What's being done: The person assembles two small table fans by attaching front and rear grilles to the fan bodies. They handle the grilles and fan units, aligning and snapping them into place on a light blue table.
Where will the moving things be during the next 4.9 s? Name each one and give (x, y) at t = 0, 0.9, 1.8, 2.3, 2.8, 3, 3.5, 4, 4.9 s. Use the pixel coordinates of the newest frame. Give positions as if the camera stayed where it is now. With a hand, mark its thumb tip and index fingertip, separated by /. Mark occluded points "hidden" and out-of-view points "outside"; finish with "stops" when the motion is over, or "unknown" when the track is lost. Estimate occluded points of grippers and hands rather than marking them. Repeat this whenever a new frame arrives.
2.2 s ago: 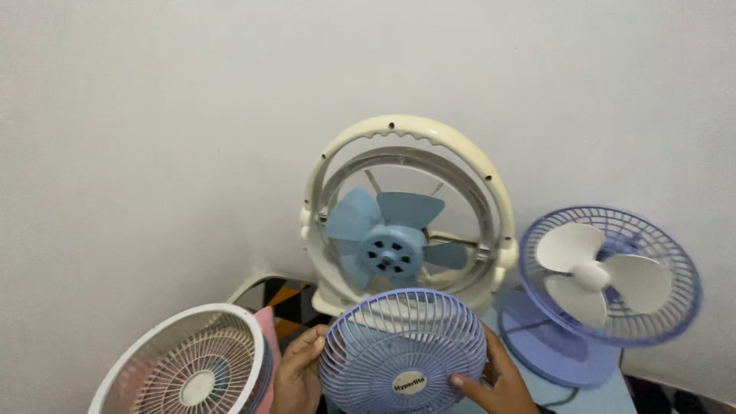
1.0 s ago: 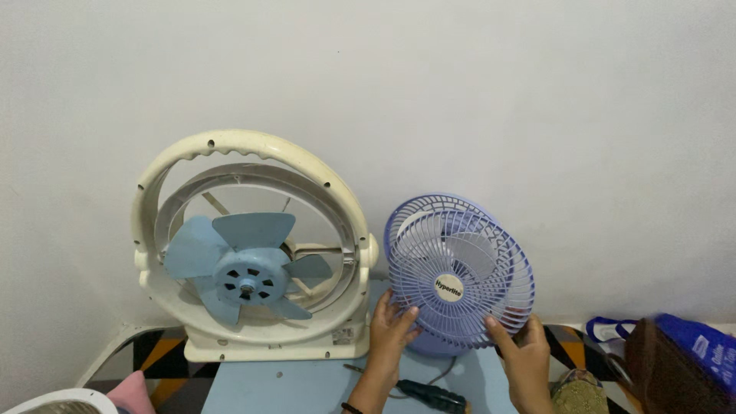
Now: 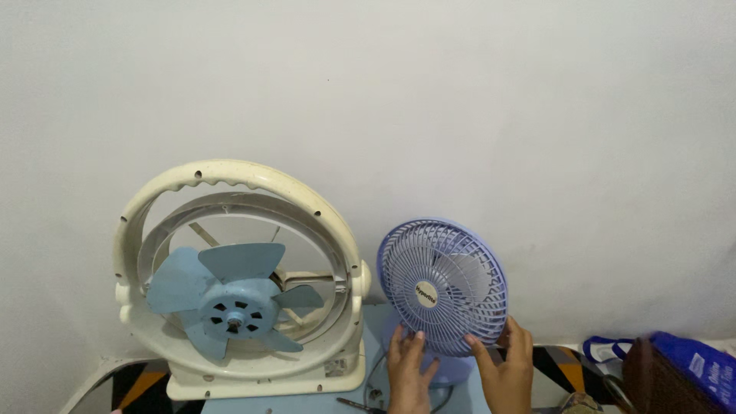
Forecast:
purple front fan grille with logo: (440, 290) (442, 287) (439, 287) (440, 284) (442, 284) (441, 281) (446, 282) (439, 284) (503, 281)
left hand: (418, 339)/(401, 333) (419, 330)/(409, 318) (420, 325)/(405, 310) (416, 330)/(410, 320) (421, 329)/(423, 318) (420, 332)/(420, 318) (424, 342)/(410, 319) (425, 345)/(416, 323) (431, 329)/(434, 319)
right hand: (469, 338)/(502, 315) (476, 333)/(516, 302) (467, 292)/(496, 247) (466, 290)/(495, 250) (469, 291)/(499, 251) (470, 291)/(499, 249) (478, 285)/(500, 245) (463, 297)/(488, 247) (573, 287)/(574, 274)

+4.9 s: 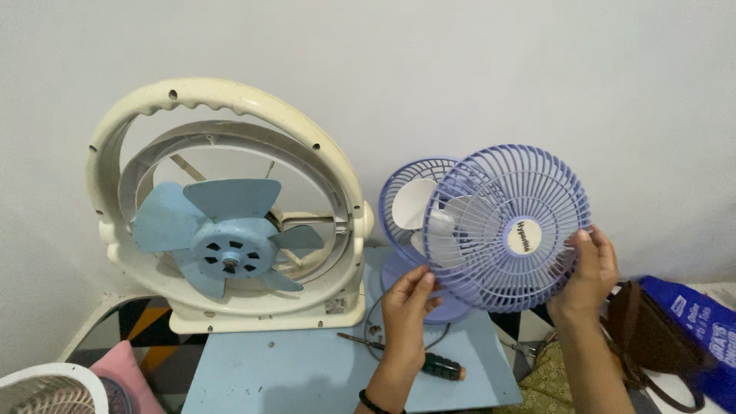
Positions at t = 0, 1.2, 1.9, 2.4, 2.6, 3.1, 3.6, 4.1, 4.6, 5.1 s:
purple front fan grille with logo: (508, 229) (440, 234) (437, 231) (439, 230) (439, 228) (450, 229) stops
small purple table fan body: (435, 236) (435, 236) (435, 236) (435, 236) (435, 236) (435, 236) (447, 243) stops
left hand: (431, 277)/(433, 268) (424, 288)/(426, 278) (417, 278)/(424, 272) (406, 275)/(414, 273) (406, 287)/(393, 276) (445, 216)/(439, 191) (450, 164)/(459, 163) (453, 168)/(459, 166) (449, 169)/(455, 171) (467, 179)/(463, 162)
right hand: (581, 235)/(583, 222) (457, 233)/(485, 196) (455, 224)/(482, 185) (459, 225)/(486, 191) (462, 224)/(488, 190) (467, 224)/(495, 188) (465, 225)/(494, 192) (470, 225)/(494, 195) (468, 224)/(494, 196) (493, 239)/(526, 205)

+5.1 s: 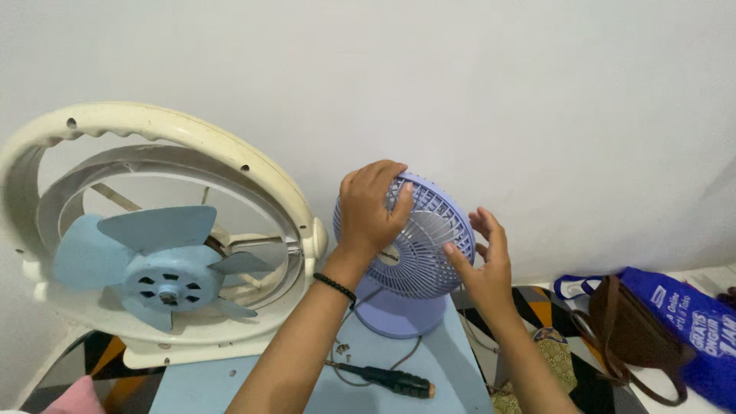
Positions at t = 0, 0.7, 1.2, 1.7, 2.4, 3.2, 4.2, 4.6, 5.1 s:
purple front fan grille with logo: (403, 238) (394, 235) (394, 232) (398, 230) (394, 235) (392, 232) (441, 238) stops
small purple table fan body: (405, 251) (400, 250) (398, 247) (403, 246) (399, 249) (396, 248) (432, 252) stops
left hand: (410, 188)/(406, 169) (455, 217)/(439, 194) (451, 205)/(438, 188) (450, 203)/(441, 188) (436, 213)/(430, 186) (434, 206)/(428, 182) (393, 256)/(369, 222) (397, 256)/(370, 223) (399, 258)/(373, 225)
right hand: (447, 246)/(480, 209) (432, 252)/(450, 218) (419, 281)/(441, 232) (423, 276)/(438, 240) (405, 287)/(432, 247) (392, 285)/(415, 260) (461, 285)/(455, 261) stops

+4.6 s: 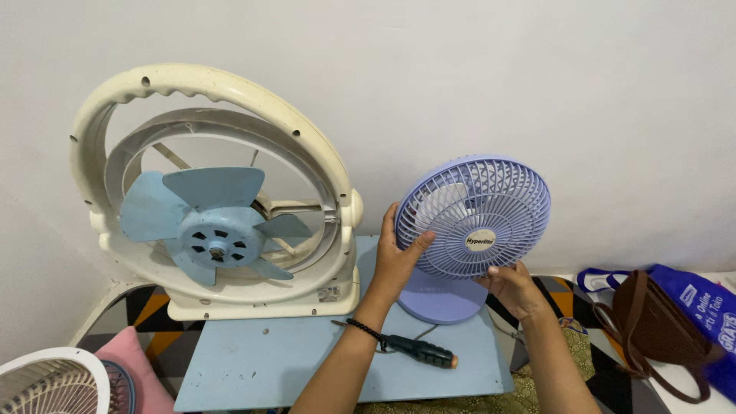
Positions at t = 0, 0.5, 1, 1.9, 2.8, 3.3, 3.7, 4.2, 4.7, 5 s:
purple front fan grille with logo: (474, 222) (475, 223) (476, 220) (474, 218) (475, 215) (470, 215) (474, 222) (466, 207) (473, 202) (474, 197)
small purple table fan body: (463, 236) (465, 236) (466, 235) (465, 233) (466, 229) (464, 229) (465, 236) (461, 222) (466, 217) (467, 217)
left hand: (433, 232)/(405, 202) (435, 235)/(408, 204) (436, 205)/(413, 177) (447, 217)/(410, 173) (434, 249)/(409, 212) (425, 246)/(403, 222) (412, 265)/(395, 244) (432, 239)/(421, 221) (444, 233)/(427, 216) (440, 243)/(426, 228)
right hand: (489, 269)/(485, 249) (491, 268)/(483, 245) (490, 268)/(484, 245) (507, 244)/(513, 224) (507, 242)/(515, 222) (502, 248)/(505, 230) (528, 249)/(530, 227) (524, 212)/(513, 189) (532, 206)/(514, 192) (560, 214)/(556, 207)

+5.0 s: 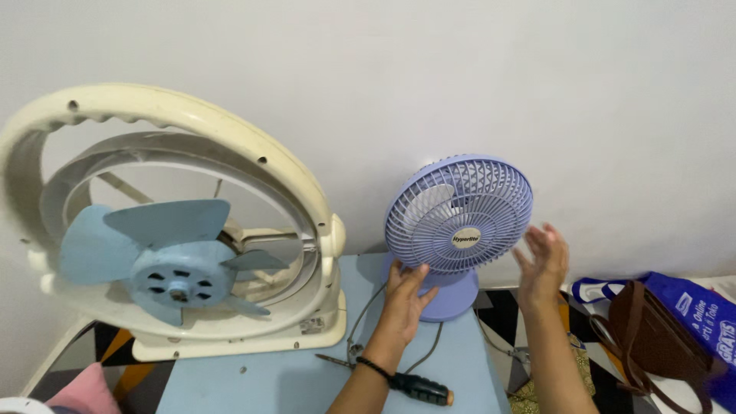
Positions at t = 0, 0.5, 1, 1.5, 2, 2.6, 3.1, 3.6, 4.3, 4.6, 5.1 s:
purple front fan grille with logo: (460, 217) (445, 236) stops
small purple table fan body: (453, 235) (431, 254) stops
cream domed fan grille: (21, 407) (21, 407) (21, 407) outside outside outside outside outside (104, 310) (188, 257) (212, 261)
left hand: (425, 268)/(410, 248) (303, 337)/(309, 314) (108, 388)/(127, 369) outside outside outside outside outside outside (60, 347)/(73, 324) (87, 324)/(108, 311)
right hand: (551, 233)/(546, 223) (444, 279)/(456, 260) (276, 337)/(272, 320) (185, 392)/(179, 380) (213, 378)/(210, 369) (237, 372)/(232, 366) (253, 350)/(247, 340) (182, 359)/(184, 334) (232, 354)/(266, 281) (285, 312)/(320, 252) (297, 315)/(331, 255)

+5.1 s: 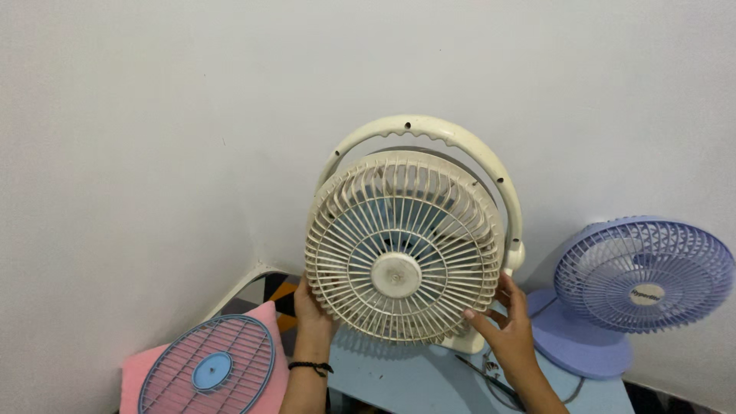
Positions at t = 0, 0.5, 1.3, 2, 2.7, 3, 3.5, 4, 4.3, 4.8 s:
left hand: (307, 269)/(321, 265) (316, 277)/(327, 274) (319, 283)/(343, 276) (342, 280)/(353, 278) (344, 272)/(350, 268) (348, 267)/(353, 265) (348, 267)/(353, 265) (341, 268)/(350, 266) stops
right hand: (469, 311)/(502, 273) (469, 310)/(509, 274) (477, 271)/(512, 225) (467, 267)/(498, 221) (463, 271)/(494, 234) (462, 267)/(494, 234) (479, 265)/(505, 236) (454, 266)/(485, 233) stops

